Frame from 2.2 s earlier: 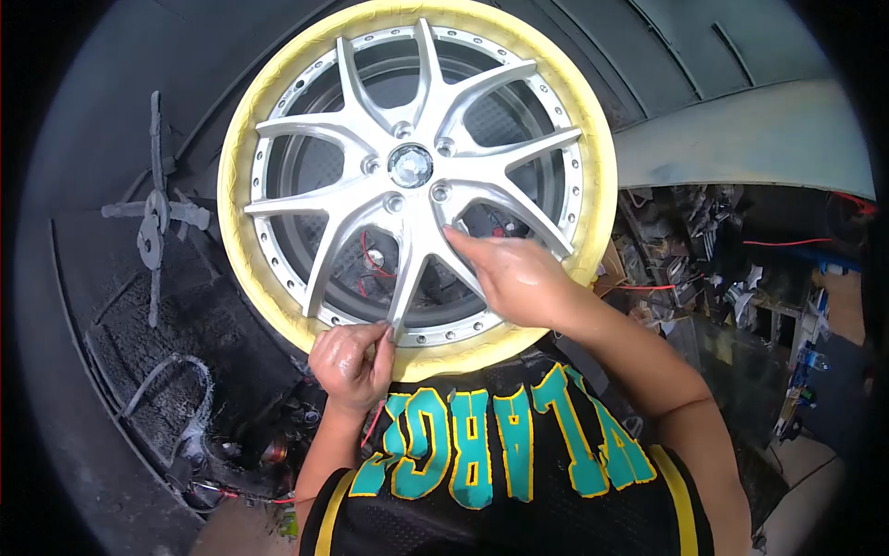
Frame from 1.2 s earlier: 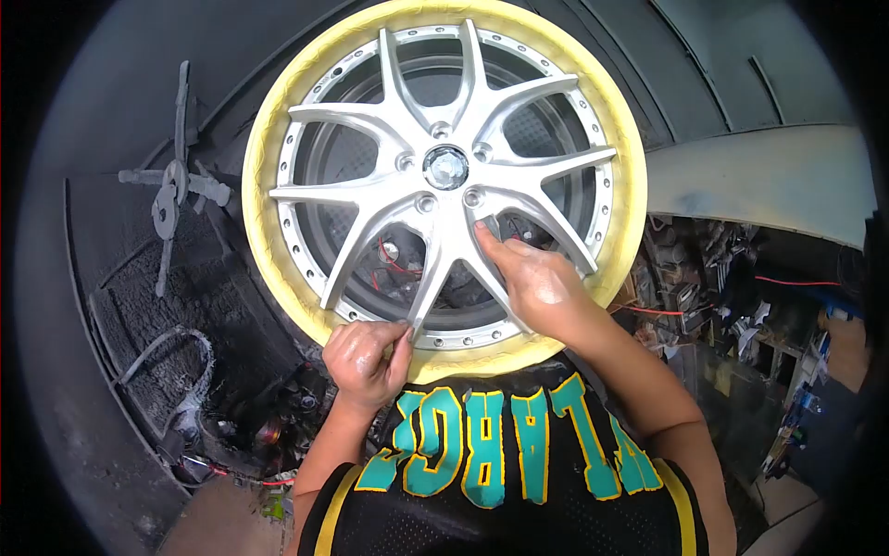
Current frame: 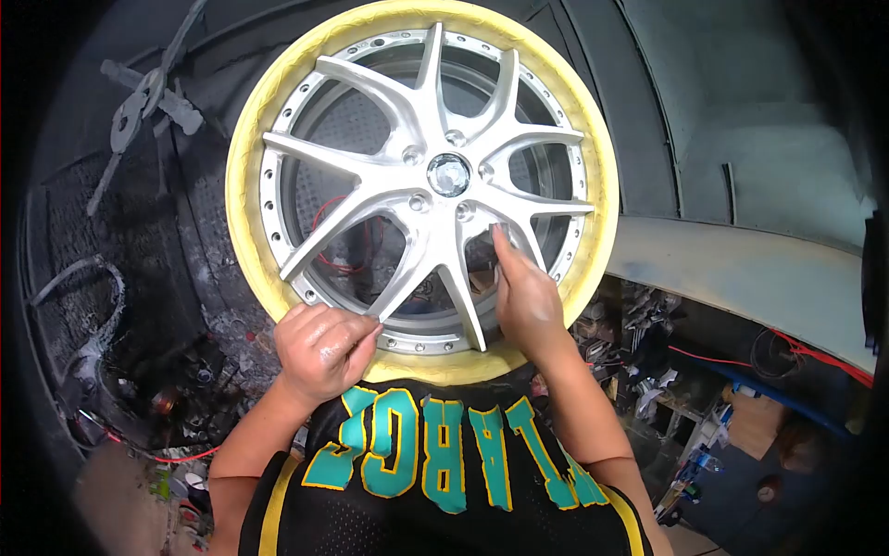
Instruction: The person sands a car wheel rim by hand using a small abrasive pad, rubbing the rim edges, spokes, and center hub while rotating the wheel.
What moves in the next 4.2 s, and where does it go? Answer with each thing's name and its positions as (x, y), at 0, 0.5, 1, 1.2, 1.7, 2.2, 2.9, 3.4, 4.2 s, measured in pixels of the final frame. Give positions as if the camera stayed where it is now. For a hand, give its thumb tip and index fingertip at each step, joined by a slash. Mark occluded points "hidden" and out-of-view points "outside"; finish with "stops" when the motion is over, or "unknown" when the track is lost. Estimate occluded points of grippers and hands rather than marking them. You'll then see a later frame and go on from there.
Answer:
silver wheel rim with yellow taped edge: (447, 175) (449, 174) (457, 172) (463, 172) (460, 174) (452, 175) (471, 175) (471, 182) (425, 183)
small gray abrasive pad: (499, 231) (469, 238) (470, 226) (470, 237) (494, 222) (550, 238) (571, 260) (527, 246) (475, 228)
left hand: (371, 330)/(370, 328) (372, 328)/(371, 329) (372, 328)/(371, 327) (372, 325)/(372, 325) (373, 328)/(374, 327) (367, 327)/(367, 327) (343, 305)/(344, 304) (334, 299)/(330, 297) (329, 306)/(323, 306)
right hand: (498, 276)/(487, 231) (494, 270)/(476, 225) (487, 273)/(471, 230) (485, 285)/(466, 238) (506, 264)/(490, 222) (554, 276)/(548, 233) (562, 289)/(572, 250) (539, 284)/(529, 241) (499, 269)/(475, 226)

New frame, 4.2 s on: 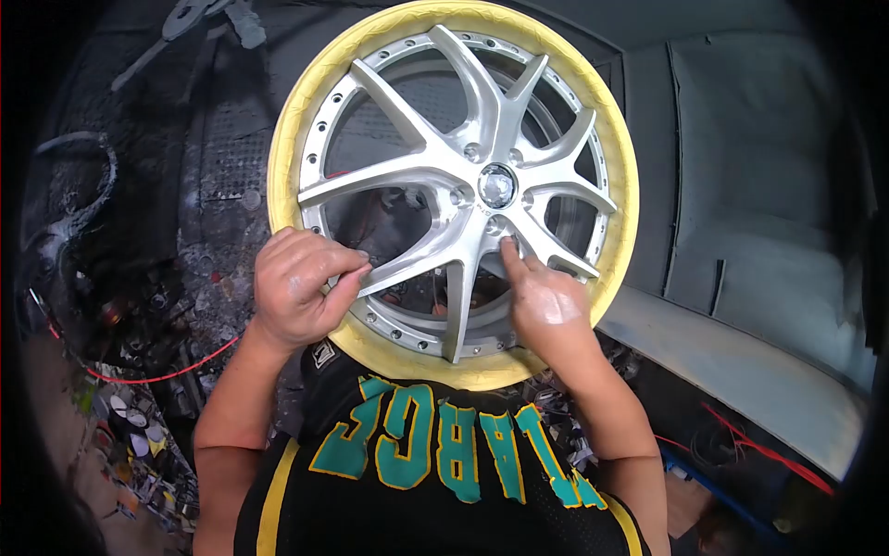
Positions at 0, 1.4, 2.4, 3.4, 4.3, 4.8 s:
silver wheel rim with yellow taped edge: (496, 185) (521, 186) (534, 213) (534, 213) (524, 210) (504, 202)
small gray abrasive pad: (508, 245) (494, 329) (487, 387) (493, 386) (526, 322) (510, 258)
left hand: (358, 267)/(355, 263) (353, 259)/(354, 256) (474, 407)/(488, 383) (475, 394)/(484, 378) (398, 307)/(400, 287) (405, 325)/(402, 317)
right hand: (519, 289)/(509, 242) (494, 366)/(493, 325) (492, 400)/(477, 381) (485, 401)/(510, 389) (518, 352)/(527, 325) (532, 286)/(525, 265)

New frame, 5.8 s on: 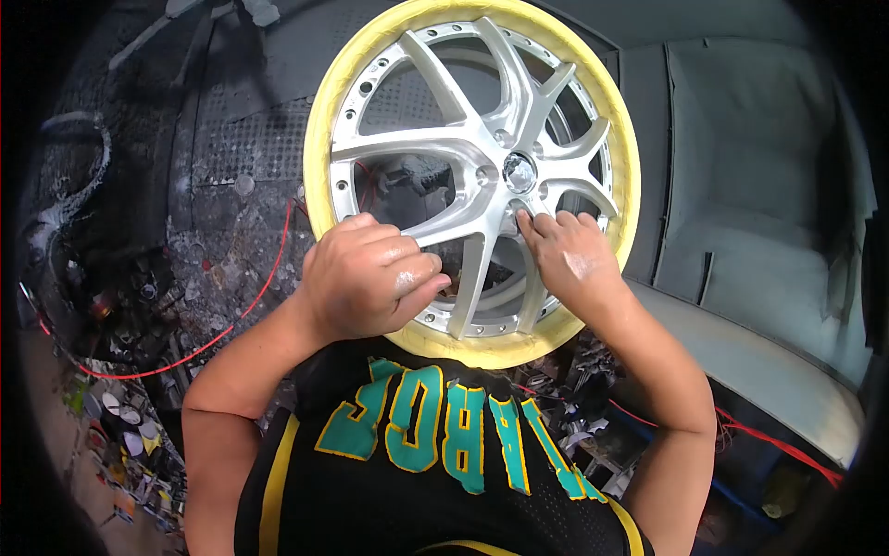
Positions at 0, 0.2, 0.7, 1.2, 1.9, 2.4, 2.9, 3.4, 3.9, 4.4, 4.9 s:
silver wheel rim with yellow taped edge: (517, 172) (516, 172) (518, 173) (527, 170) (542, 173) (548, 175) (546, 171) (543, 170) (533, 167) (526, 165) (536, 168)
small gray abrasive pad: (520, 213) (532, 234) (520, 209) (536, 238) (518, 227) (547, 216) (537, 226) (553, 249) (537, 218) (529, 211) (518, 212)
left hand: (435, 285)/(421, 277) (434, 285)/(421, 277) (435, 289)/(424, 282) (442, 288)/(434, 282) (449, 304)/(447, 302) (449, 309)/(454, 306) (449, 311)/(452, 307) (452, 313)/(450, 310) (454, 318)/(453, 309) (450, 308)/(447, 303) (453, 312)/(452, 309)
right hand: (548, 255)/(529, 218) (550, 261)/(531, 225) (551, 251)/(530, 216) (545, 278)/(539, 236) (516, 267)/(522, 223) (547, 260)/(546, 226) (546, 263)/(542, 224) (559, 275)/(558, 237) (564, 262)/(546, 221) (560, 250)/(538, 213) (517, 259)/(515, 221)

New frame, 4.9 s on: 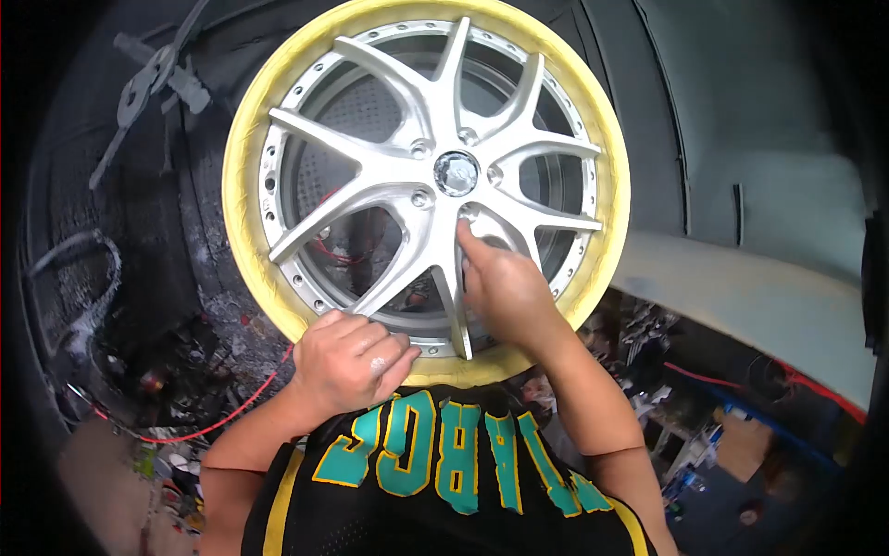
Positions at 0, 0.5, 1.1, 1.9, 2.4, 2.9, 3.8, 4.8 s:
small gray abrasive pad: (464, 222) (467, 221) (467, 219) (472, 228) (474, 224) (486, 228) (466, 240) (463, 243)
right hand: (474, 274)/(465, 232) (472, 271)/(466, 228) (472, 276)/(466, 228) (488, 277)/(484, 228) (483, 275)/(473, 224) (486, 280)/(482, 226) (482, 290)/(480, 236) (481, 289)/(470, 245)

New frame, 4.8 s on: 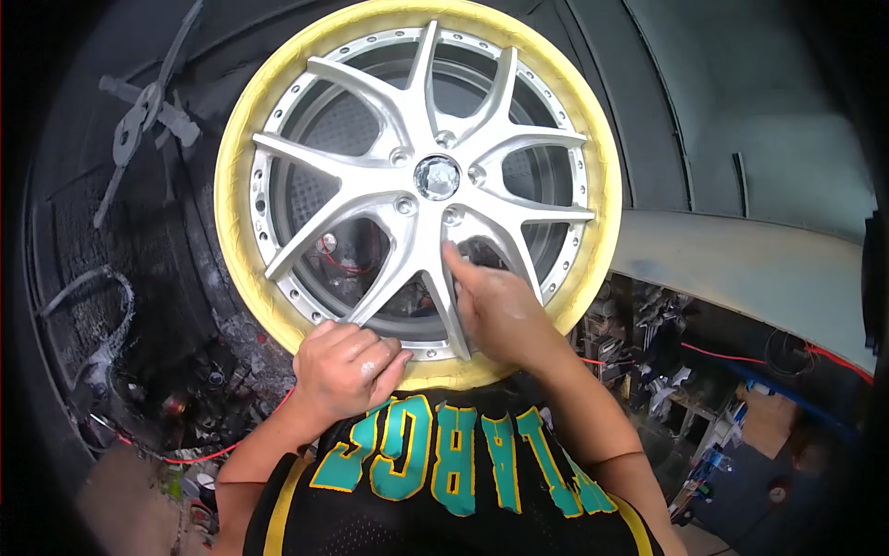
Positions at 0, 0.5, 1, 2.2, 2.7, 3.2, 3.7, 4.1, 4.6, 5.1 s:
silver wheel rim with yellow taped edge: (436, 177) (439, 176) (439, 176) (426, 177) (438, 179) (458, 184) (443, 180) (428, 177) (414, 173) (421, 174)
small gray abrasive pad: (450, 246) (461, 223) (449, 247) (514, 302) (557, 255) (611, 202) (508, 250) (448, 245) (450, 241) (435, 277)
left hand: (400, 356)/(390, 355) (396, 354)/(390, 354) (398, 352)/(389, 354) (381, 348)/(368, 347) (372, 336)/(365, 335) (450, 381)/(449, 381) (366, 357)/(365, 357) (367, 341)/(358, 338) (355, 341)/(348, 337) (355, 341)/(348, 338)
right hand: (472, 290)/(458, 247) (475, 271)/(459, 229) (457, 293)/(447, 243) (549, 332)/(521, 294) (548, 288)/(557, 240) (603, 236)/(613, 195) (528, 292)/(515, 242) (485, 291)/(464, 248) (476, 280)/(454, 236) (473, 315)/(462, 274)

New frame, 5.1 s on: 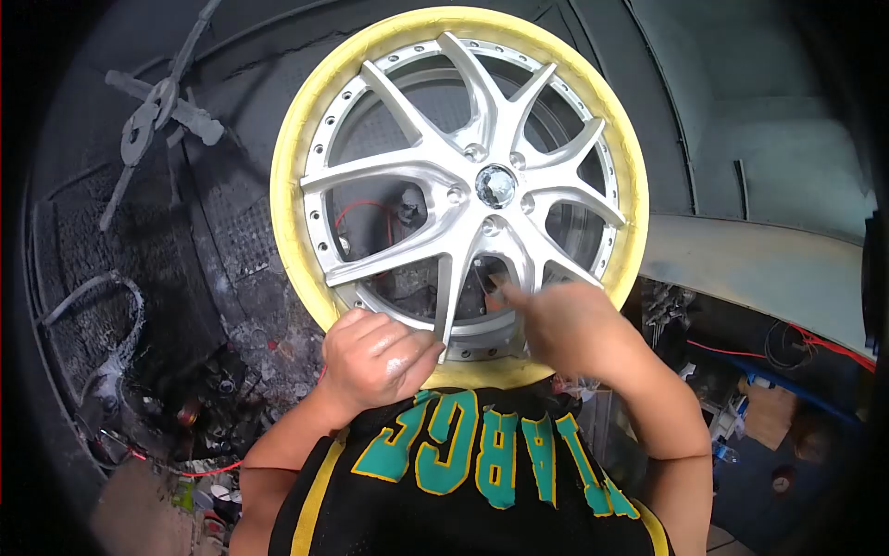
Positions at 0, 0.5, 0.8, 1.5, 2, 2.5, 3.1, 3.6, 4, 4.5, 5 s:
silver wheel rim with yellow taped edge: (495, 186) (502, 190) (509, 191) (503, 192) (503, 190) (503, 192) (497, 192) (496, 195) (484, 200) (481, 200) (495, 196)
small gray abrasive pad: (497, 282) (493, 241) (502, 244) (500, 243) (502, 298) (515, 246) (532, 260) (527, 244) (534, 248) (503, 226) (559, 288)
left hand: (427, 345)/(425, 343) (464, 373)/(458, 374) (468, 396)/(463, 392) (450, 366)/(446, 366) (446, 364)/(442, 364) (444, 363)/(438, 365) (441, 363)/(435, 361) (439, 360)/(434, 360) (436, 360)/(426, 361) (434, 358)/(425, 359) (439, 359)/(432, 360)
right hand: (535, 317)/(521, 279) (502, 293)/(499, 247) (513, 292)/(507, 247) (505, 294)/(503, 246) (523, 328)/(509, 281) (519, 298)/(513, 251) (560, 300)/(540, 253) (558, 281)/(538, 245) (560, 281)/(534, 244) (552, 266)/(519, 232) (587, 327)/(567, 284)

